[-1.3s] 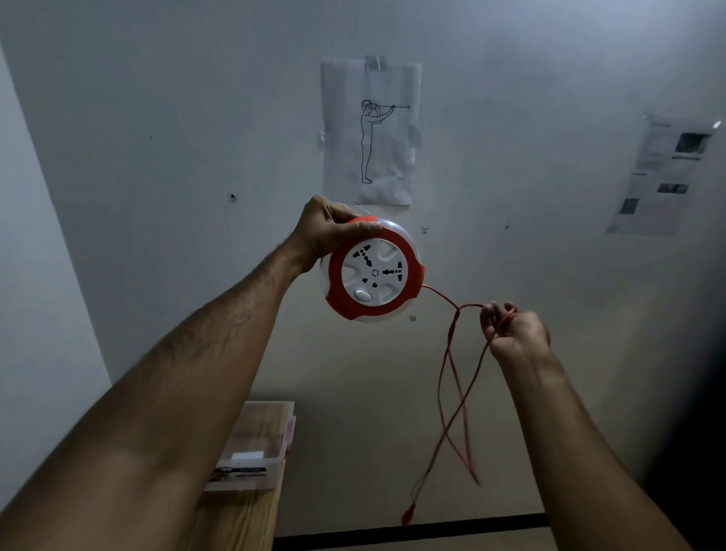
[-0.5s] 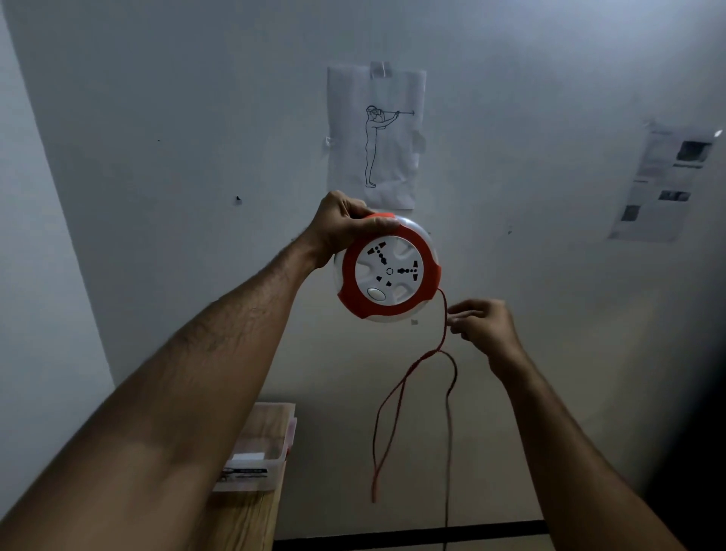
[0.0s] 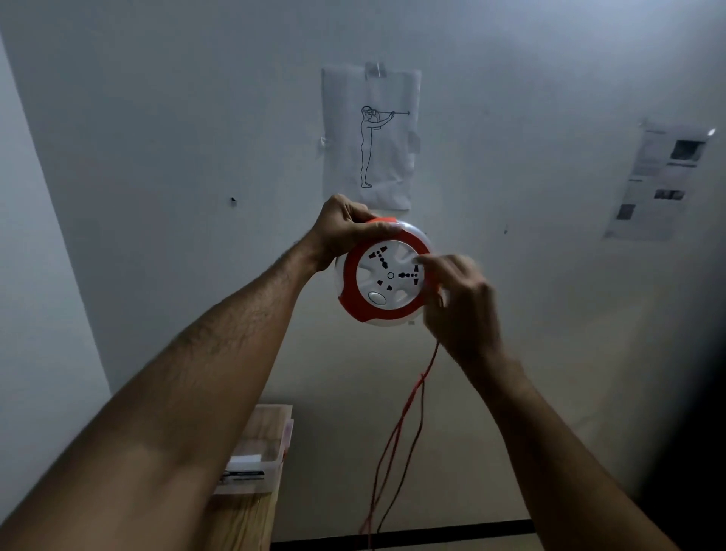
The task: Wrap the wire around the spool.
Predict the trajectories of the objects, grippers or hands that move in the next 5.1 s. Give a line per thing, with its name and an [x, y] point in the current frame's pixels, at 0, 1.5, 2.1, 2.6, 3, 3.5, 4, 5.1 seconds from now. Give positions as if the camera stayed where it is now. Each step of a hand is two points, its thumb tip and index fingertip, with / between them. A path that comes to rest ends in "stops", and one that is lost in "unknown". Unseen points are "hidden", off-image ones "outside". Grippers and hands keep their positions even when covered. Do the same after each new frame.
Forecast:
red and white extension cord spool: [388, 273] [404, 283] [399, 276] [411, 280] [406, 293] [408, 296] [405, 287] [416, 292]
left hand: [394, 222]/[385, 230] [417, 239]/[403, 245] [405, 229]/[398, 232] [423, 235]/[411, 239] [430, 255]/[415, 250] [428, 257]/[406, 257] [421, 246]/[403, 245] [428, 252]/[414, 251]
right hand: [427, 280]/[423, 258] [420, 265]/[407, 283] [406, 307]/[392, 267] [392, 280]/[421, 253] [392, 287]/[428, 277] [427, 277]/[409, 296] [411, 315]/[399, 280] [426, 280]/[417, 297]

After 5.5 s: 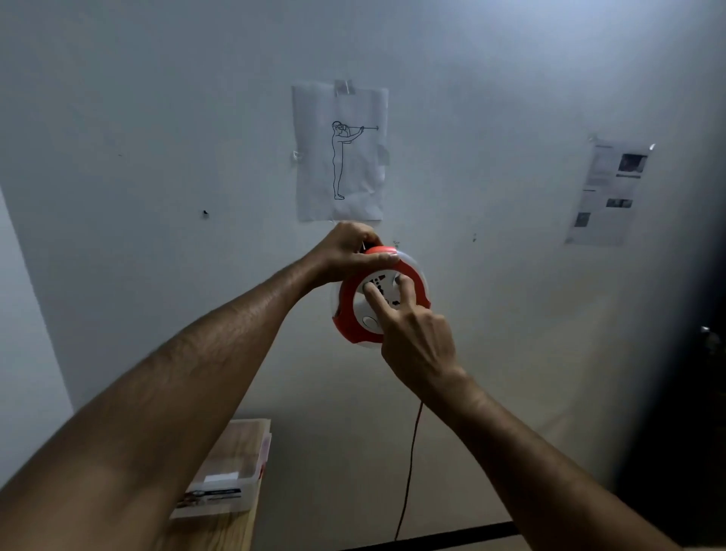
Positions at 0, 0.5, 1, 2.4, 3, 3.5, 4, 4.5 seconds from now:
left hand: [394, 258]/[380, 257] [391, 263]/[379, 260] [402, 261]/[389, 259] [405, 260]/[391, 260] [401, 264]/[386, 262] [394, 255]/[376, 256] [404, 253]/[382, 254] [410, 261]/[389, 261]
right hand: [389, 327]/[375, 285] [389, 329]/[369, 295] [371, 296]/[403, 282] [372, 311]/[388, 278] [398, 283]/[383, 296] [398, 324]/[375, 287] [379, 308]/[390, 274] [404, 281]/[395, 305]

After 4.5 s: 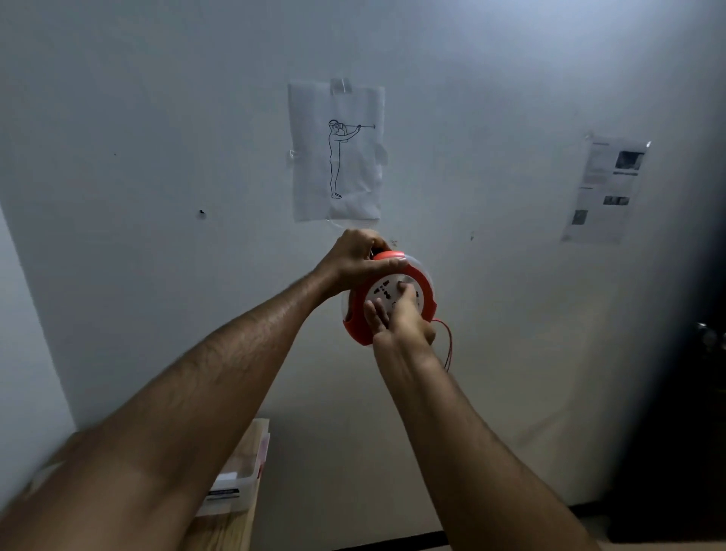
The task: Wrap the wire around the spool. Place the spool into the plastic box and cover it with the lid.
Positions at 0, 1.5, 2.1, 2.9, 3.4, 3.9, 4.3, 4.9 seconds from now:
red and white extension cord spool: [389, 300] [391, 288] [386, 302] [385, 299] [383, 299] [394, 296] [377, 311] [275, 369]
left hand: [406, 260]/[385, 260] [405, 243]/[388, 247] [413, 268]/[395, 259] [401, 259]/[387, 259] [395, 256]/[379, 258] [389, 250]/[376, 258] [357, 267]/[348, 260] [236, 331]/[236, 320]
right hand: [401, 280]/[392, 304] [375, 288]/[404, 263] [385, 290]/[389, 306] [379, 323]/[383, 282] [410, 303]/[416, 296] [436, 302]/[448, 301] [413, 291]/[434, 277] [308, 332]/[322, 308]

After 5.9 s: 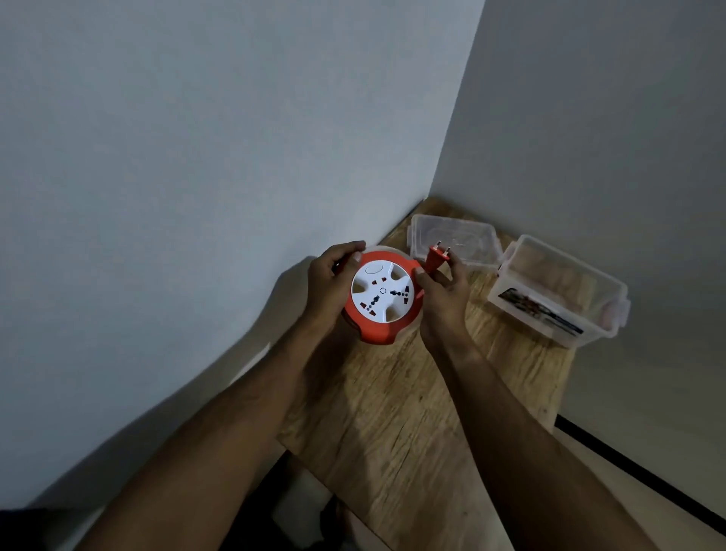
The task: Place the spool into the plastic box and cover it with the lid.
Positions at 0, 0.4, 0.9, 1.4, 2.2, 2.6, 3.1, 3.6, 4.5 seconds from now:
red and white extension cord spool: [382, 294] [357, 330] [337, 362] [335, 365] stops
clear plastic box: [558, 292] [558, 292] [558, 292] [558, 292] [558, 292] [558, 292] [558, 292] [548, 294] [539, 304]
left hand: [356, 254]/[361, 244] [330, 295]/[336, 288] [312, 328]/[318, 320] [306, 333]/[314, 320] [384, 273]/[384, 264] [457, 259]/[456, 246] [528, 238]/[523, 236] [520, 250]/[514, 237] [501, 253]/[504, 252]
right hand: [417, 269]/[439, 250] [379, 313]/[407, 290] [358, 348]/[380, 324] [354, 346]/[370, 326] [414, 319]/[433, 302] [490, 305]/[512, 282] [623, 311]/[651, 294] [607, 303]/[626, 294] [599, 320]/[619, 308]

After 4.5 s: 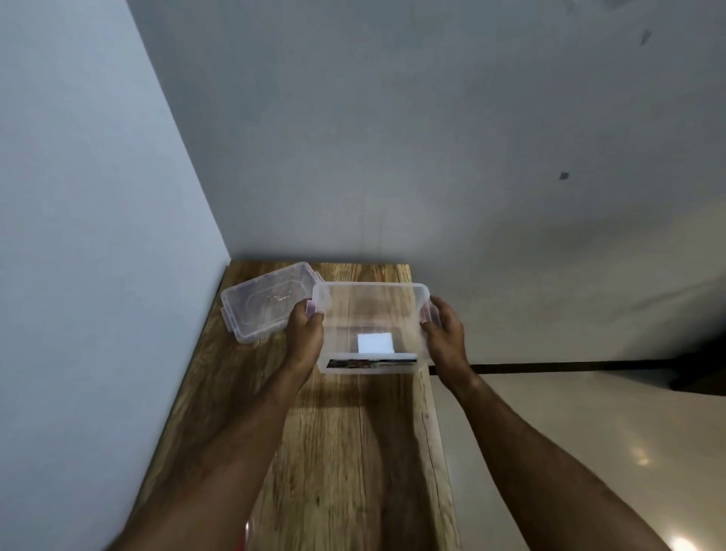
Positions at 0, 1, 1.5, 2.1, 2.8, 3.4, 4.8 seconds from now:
red and white extension cord spool: [240, 543] [240, 543] [240, 543] [240, 543] [200, 549] outside [366, 409]
clear plastic box: [372, 327] [357, 436] stops
left hand: [313, 304]/[317, 299] [291, 414]/[293, 404] [218, 435]/[204, 410] outside/[95, 530] outside/[128, 548] outside/[121, 549] [336, 398]/[328, 369]
right hand: [419, 319]/[427, 298] [418, 423]/[424, 393] [364, 413]/[373, 370] [185, 522]/[179, 472] [190, 535]/[216, 473] [181, 545]/[211, 473] [395, 396]/[426, 363]

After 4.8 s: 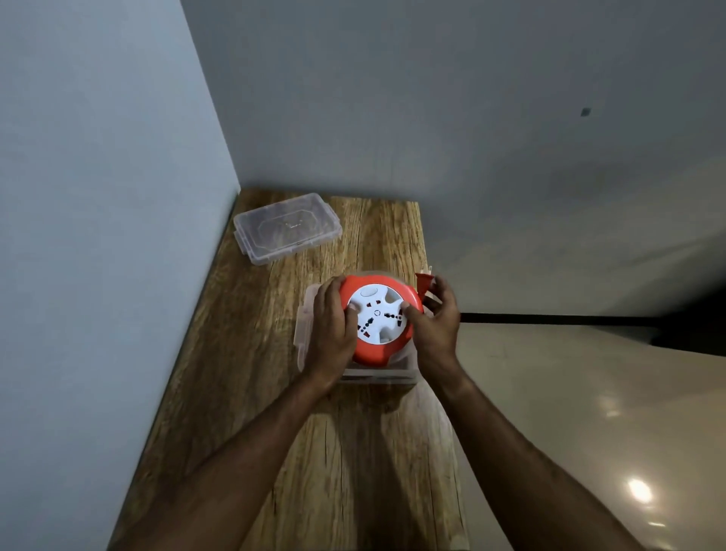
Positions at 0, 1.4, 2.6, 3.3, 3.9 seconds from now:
red and white extension cord spool: [377, 316] [371, 336] [370, 337] [364, 341] [364, 341]
left hand: [351, 302]/[343, 277] [355, 325]/[347, 295] [354, 325]/[347, 298] [344, 306]/[339, 284] [280, 266]/[262, 246]
right hand: [404, 304]/[434, 278] [407, 316]/[416, 298] [416, 313]/[417, 302] [408, 314]/[419, 297] [367, 265]/[385, 244]

